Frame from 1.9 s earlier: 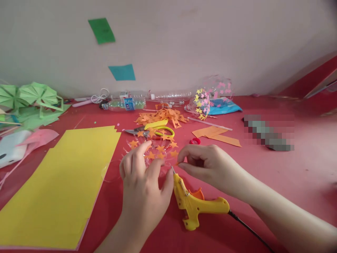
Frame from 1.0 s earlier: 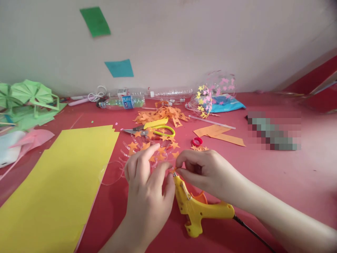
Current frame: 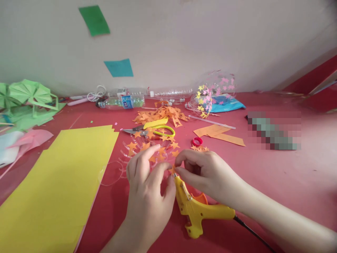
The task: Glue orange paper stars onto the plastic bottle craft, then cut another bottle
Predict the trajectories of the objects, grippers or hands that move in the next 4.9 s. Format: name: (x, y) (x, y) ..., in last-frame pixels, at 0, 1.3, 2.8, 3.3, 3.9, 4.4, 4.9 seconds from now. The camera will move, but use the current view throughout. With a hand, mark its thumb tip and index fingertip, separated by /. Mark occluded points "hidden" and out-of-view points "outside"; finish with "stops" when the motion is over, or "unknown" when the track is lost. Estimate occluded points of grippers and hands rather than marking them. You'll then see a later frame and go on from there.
clear fringed bottle craft with orange stars: (154, 150) (153, 149) (150, 168) (152, 162) (158, 177) stops
left hand: (165, 172)/(171, 169) (163, 172)/(168, 164) (126, 144)/(131, 144) (129, 147)/(137, 146) (116, 147)/(110, 152) (153, 177)/(142, 202) (184, 209)/(179, 228)
right hand: (178, 169)/(179, 174) (175, 171)/(175, 173) (207, 208)/(187, 198) (212, 199)/(181, 187) (205, 155)/(193, 157) (202, 153)/(198, 154) (195, 154)/(195, 154)

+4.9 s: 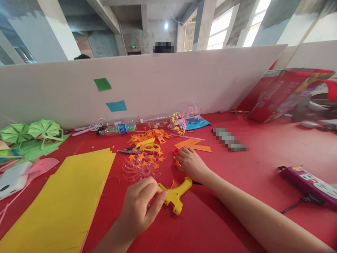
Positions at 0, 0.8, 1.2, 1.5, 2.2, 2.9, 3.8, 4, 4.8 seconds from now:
yellow hot glue gun: (174, 195) (174, 195) (174, 195) (174, 195) (174, 197) (183, 184) (184, 169) (180, 171) (176, 172)
orange paper star: hidden (176, 152) (171, 171) (167, 183) (160, 181) (142, 170) hidden hidden hidden
left hand: (160, 190)/(158, 203) (166, 190)/(162, 202) (169, 185)/(168, 189) (166, 184)/(166, 190) (158, 183)/(158, 192) (142, 175)/(143, 181) (138, 168)/(143, 163) (141, 167)/(145, 165) (137, 169)/(143, 165)
right hand: (177, 162)/(177, 163) (180, 154)/(179, 159) (173, 168)/(173, 169) (169, 178)/(169, 180) (184, 188)/(176, 186) (187, 200)/(179, 194) (175, 176)/(179, 179) (173, 178)/(176, 180) (170, 180)/(170, 181)

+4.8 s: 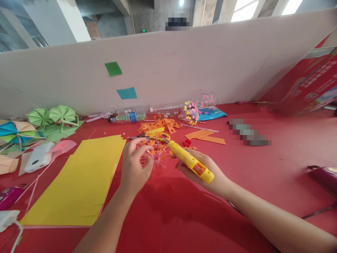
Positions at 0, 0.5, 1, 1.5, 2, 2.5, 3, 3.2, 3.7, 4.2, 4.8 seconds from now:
yellow hot glue gun: (190, 160) (182, 167) (183, 167) (200, 161) (192, 175) (192, 168) (204, 165) (197, 173) (191, 173) stops
left hand: (148, 155)/(154, 151) (150, 155)/(154, 151) (150, 157)/(153, 160) (166, 168)/(165, 177) (179, 169)/(184, 175) (181, 173)/(184, 183) (154, 156)/(158, 165) (154, 154)/(157, 163) (155, 155)/(158, 162) (154, 155)/(157, 165) (154, 155)/(157, 164)
right hand: (181, 168)/(181, 168) (178, 175)/(178, 177) (178, 174)/(175, 175) (184, 164)/(186, 166) (181, 180)/(182, 179) (180, 171)/(185, 174) (187, 173)/(191, 175) (183, 178)/(193, 185) (180, 177)/(194, 186) (180, 177)/(192, 184) (179, 177)/(192, 183)

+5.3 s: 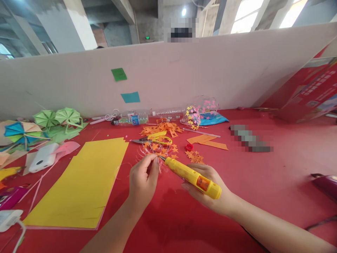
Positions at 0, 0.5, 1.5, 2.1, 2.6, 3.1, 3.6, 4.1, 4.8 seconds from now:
yellow hot glue gun: (192, 177) (191, 177) (178, 203) stops
orange paper star: (159, 155) (159, 155) (174, 173) (182, 169) (169, 171) stops
left hand: (157, 159)/(159, 169) (156, 159)/(159, 167) (172, 172)/(173, 181) (164, 170)/(164, 172) (162, 171)/(166, 171) (162, 171)/(166, 173) (162, 172)/(166, 174) (160, 171)/(166, 172) (155, 172)/(163, 165)
right hand: (181, 181)/(194, 189) (181, 182)/(194, 190) (184, 181)/(181, 184) (185, 170)/(185, 175) (175, 173)/(176, 176) (174, 171)/(175, 173) (173, 172)/(174, 173) (171, 170)/(172, 170) (187, 155)/(187, 158)

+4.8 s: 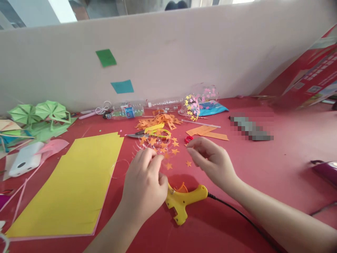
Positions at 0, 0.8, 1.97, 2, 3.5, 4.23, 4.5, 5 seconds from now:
yellow hot glue gun: (182, 200) (182, 200) (182, 200) (182, 200) (182, 200) (182, 200) (182, 200) (175, 200)
orange paper star: hidden hidden hidden hidden (182, 174) (182, 177) (181, 176) (151, 152)
left hand: (154, 170)/(163, 161) (144, 151)/(138, 172) (155, 156)/(158, 158) (155, 156)/(157, 160) (180, 176)/(176, 189) (175, 178)/(178, 188) (177, 177)/(177, 188) (148, 156)/(150, 165)
right hand: (190, 150)/(189, 152) (190, 166)/(190, 166) (185, 169)/(186, 175) (185, 168)/(186, 175) (188, 177)/(184, 179) (186, 176)/(182, 176) (187, 173)/(186, 177) (191, 206)/(180, 195)

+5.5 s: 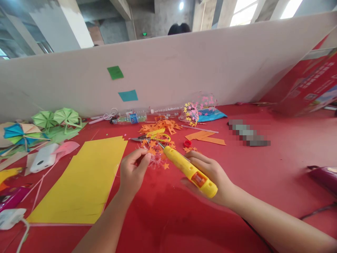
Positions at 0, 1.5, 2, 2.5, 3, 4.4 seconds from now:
yellow hot glue gun: (189, 170) (188, 172) (188, 172) (187, 171) (177, 197) (174, 200)
orange paper star: (152, 151) (155, 153) (155, 153) (155, 153) (140, 145) (175, 169)
left hand: (149, 153)/(149, 162) (154, 157)/(155, 165) (154, 157)/(155, 164) (154, 156)/(155, 164) (138, 149)/(141, 155) (149, 164)/(153, 161)
right hand: (182, 180)/(188, 178) (181, 179)/(193, 185) (180, 179)/(194, 184) (180, 179)/(194, 185) (182, 201)/(186, 200) (182, 168)/(180, 175)

